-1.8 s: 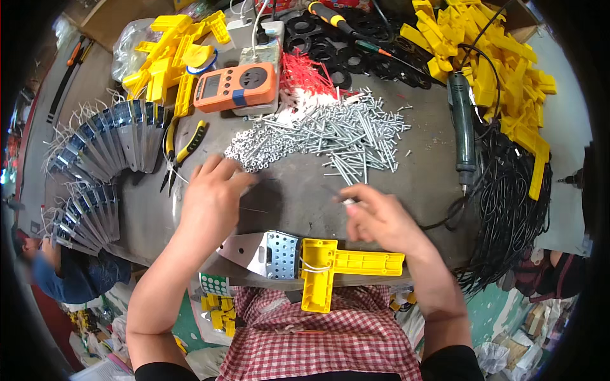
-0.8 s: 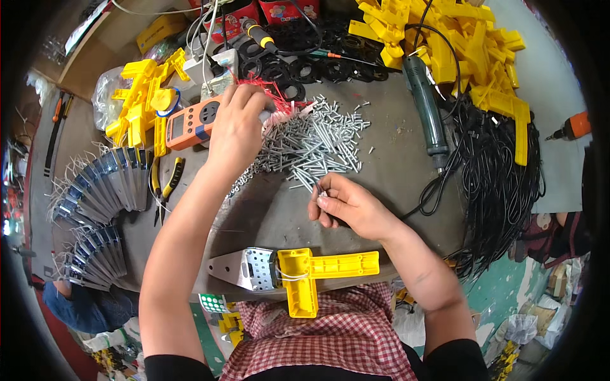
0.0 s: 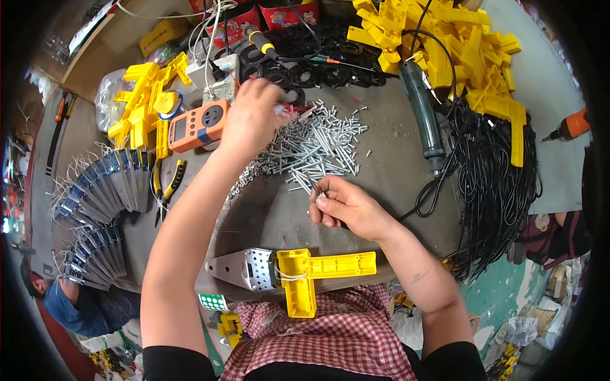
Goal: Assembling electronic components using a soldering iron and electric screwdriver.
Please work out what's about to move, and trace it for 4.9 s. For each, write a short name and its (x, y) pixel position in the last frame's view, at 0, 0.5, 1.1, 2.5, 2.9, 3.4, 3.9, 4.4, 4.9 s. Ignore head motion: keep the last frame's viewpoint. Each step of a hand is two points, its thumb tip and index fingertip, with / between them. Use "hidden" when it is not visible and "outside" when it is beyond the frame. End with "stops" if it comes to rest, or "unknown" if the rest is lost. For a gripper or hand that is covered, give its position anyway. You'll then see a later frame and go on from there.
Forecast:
black power cord: (408, 214) (405, 215) (395, 213) (386, 220) (382, 220) (390, 225) stops
short red wire: hidden (286, 183) (295, 195) hidden hidden hidden hidden hidden (292, 284)
left hand: (281, 115)/(283, 101) (270, 186)/(266, 179) (267, 203)/(277, 187) (292, 257)/(287, 250) (294, 250)/(292, 242) (287, 244)/(283, 239) (286, 241)/(280, 233) (291, 247)/(279, 231) (291, 250)/(277, 234)
right hand: (318, 203)/(313, 200) (303, 198)/(302, 185) (319, 188)/(319, 185) (308, 244)/(313, 238) (309, 244)/(312, 237) (311, 229)/(313, 220) (313, 238)/(307, 230) (300, 230)/(304, 226) (303, 240)/(304, 235)

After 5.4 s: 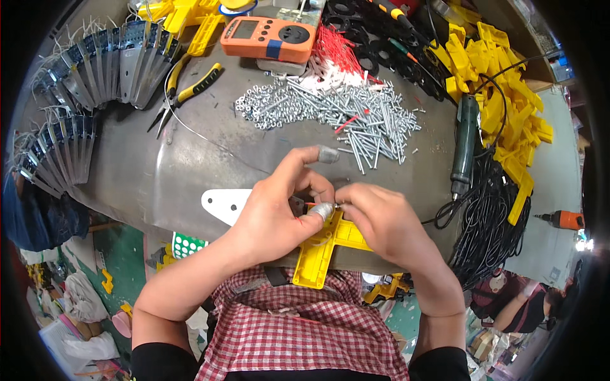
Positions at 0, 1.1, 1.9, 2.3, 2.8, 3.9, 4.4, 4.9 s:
short red wire: (313, 204) hidden (315, 179) (323, 188) (317, 189) (325, 183) (320, 179) (319, 181)
left hand: (321, 215)/(321, 156) (309, 207)/(305, 159) (307, 216)/(316, 208) (317, 230)/(328, 216) (317, 231)/(324, 218) (321, 225)/(326, 214) (313, 219)/(317, 206) (315, 220)/(323, 205)
right hand: (343, 208)/(345, 203) (334, 200)/(336, 192) (342, 249)/(345, 240) (346, 231)/(353, 222) (345, 234)/(349, 223) (370, 167)/(366, 147) (346, 211)/(346, 199) (342, 215)/(344, 208)

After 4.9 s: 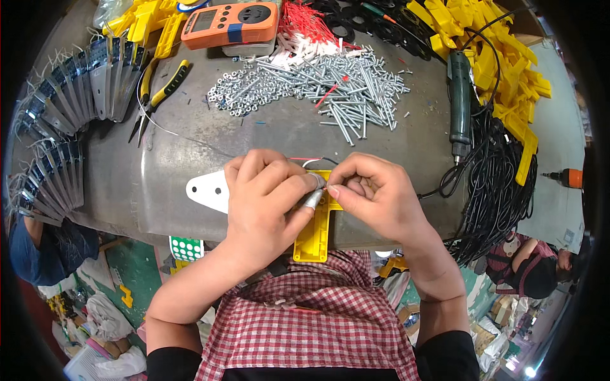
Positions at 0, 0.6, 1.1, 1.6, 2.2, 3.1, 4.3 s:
black power cord: (425, 195) (428, 193) (427, 192) (431, 188) (437, 179) (414, 188) (414, 188)
short red wire: (301, 159) (285, 160) (292, 159) (302, 163) (314, 169) (301, 153) (301, 153)
yellow and black soldering iron: outside outside outside outside outside outside (371, 44)
thin silver solder wire: (166, 130) (166, 130) (166, 130) (166, 130) (166, 130) (302, 141) (310, 141)
left hand: (306, 201)/(311, 184) (309, 198)/(315, 166) (309, 193)/(323, 155) (308, 189)/(301, 133) (274, 170)/(283, 128) (276, 144)/(283, 124) (286, 143)/(286, 130)
right hand: (334, 192)/(335, 184) (333, 192)/(333, 184) (344, 196)/(346, 186) (328, 181)/(327, 176) (343, 173)/(342, 166) outside (380, 20)/(365, 29)

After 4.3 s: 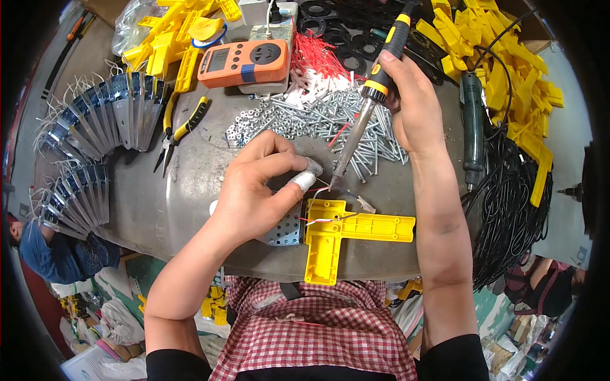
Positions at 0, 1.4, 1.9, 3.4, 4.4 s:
short red wire: (309, 220) (309, 220) (309, 220) (311, 214) (300, 205)
yellow and black soldering iron: (379, 81) (366, 100) (429, 40) outside outside
thin silver solder wire: (322, 182) (330, 218) (168, 142) (184, 153) (184, 153)
white insulating sleeve: hidden hidden hidden (341, 235) (327, 230)
left hand: (301, 181)/(301, 169) (312, 218)/(310, 203) (243, 180)/(245, 163) (297, 225)/(297, 198) (311, 240)/(303, 227)
right hand: (387, 55)/(373, 64) (366, 69)/(352, 77) (440, 34)/(432, 38) (346, 220)/(342, 208) (339, 232)/(340, 219)

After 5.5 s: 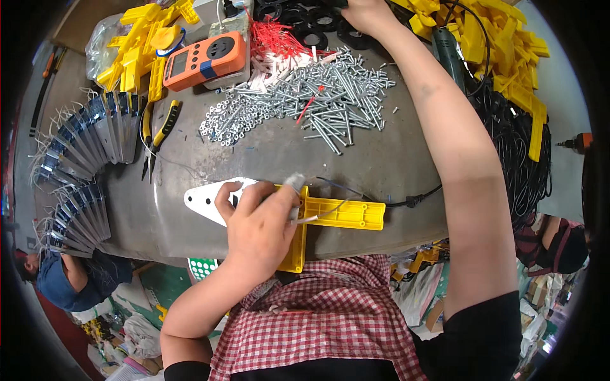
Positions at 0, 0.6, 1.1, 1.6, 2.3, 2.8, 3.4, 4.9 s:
yellow handle shell with metal heating plate: (299, 211) (288, 207) (282, 203) (218, 202) (303, 209) (295, 201) (308, 220) (285, 203)
black power cord: (410, 201) (410, 201) (410, 201) (410, 201) (390, 203) (377, 198) (414, 196) (397, 208)
white insulating sleeve: (307, 219) (315, 232) hidden hidden hidden hidden hidden hidden
green and orange screwdriver: hidden (491, 241) hidden hidden (369, 37) stops
left hand: (285, 217)/(293, 183) (289, 257)/(301, 225) (298, 260)/(305, 227) (362, 215)/(355, 148) (306, 229)/(299, 173) (295, 242)/(322, 217) (296, 220)/(311, 191) (297, 266)/(295, 229)
right hand: (344, 4)/outside (517, 224)/(429, 264) (316, 192)/(311, 235) (291, 171)/(291, 198) (401, 214)/(406, 197) (385, 210)/(389, 199) (346, 211)/(340, 201) (492, 62)/(503, 43)

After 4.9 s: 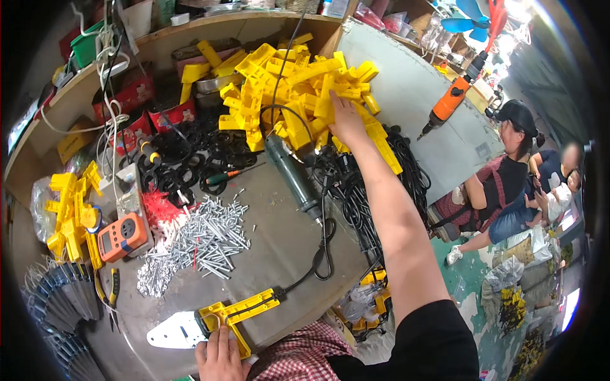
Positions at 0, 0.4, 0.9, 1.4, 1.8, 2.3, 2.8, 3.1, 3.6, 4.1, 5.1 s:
yellow handle shell with metal heating plate: (217, 318) (219, 311) (220, 316) (209, 320) (201, 329) (193, 324) (174, 328) (174, 329) (192, 329) stops
yellow plastic handle cover: (326, 100) (277, 205) (297, 279) (238, 321) (228, 323) (218, 310) (227, 302) (226, 304) (219, 319) stops
small silver screw: hidden hidden hidden hidden hidden hidden hidden (249, 234) (270, 225) (261, 298) hidden
left hand: (250, 357)/(232, 333) (251, 358)/(234, 333) (246, 356)/(237, 338) (243, 364)/(238, 349) (226, 328)/(203, 294) (251, 325)/(227, 286) (244, 316)/(210, 288) (243, 316)/(209, 292) (232, 244)/(234, 236) (243, 227)/(243, 219) (233, 369)/(231, 358)
right hand: (329, 121)/(332, 97) (282, 215)/(283, 184) (285, 284)/(264, 253) (259, 314)/(238, 289) (259, 313)/(237, 292) (242, 311)/(241, 297) (256, 243)/(251, 235) (255, 233)/(252, 228) (272, 229)/(272, 225) (270, 301)/(263, 294) (217, 299)/(214, 294)

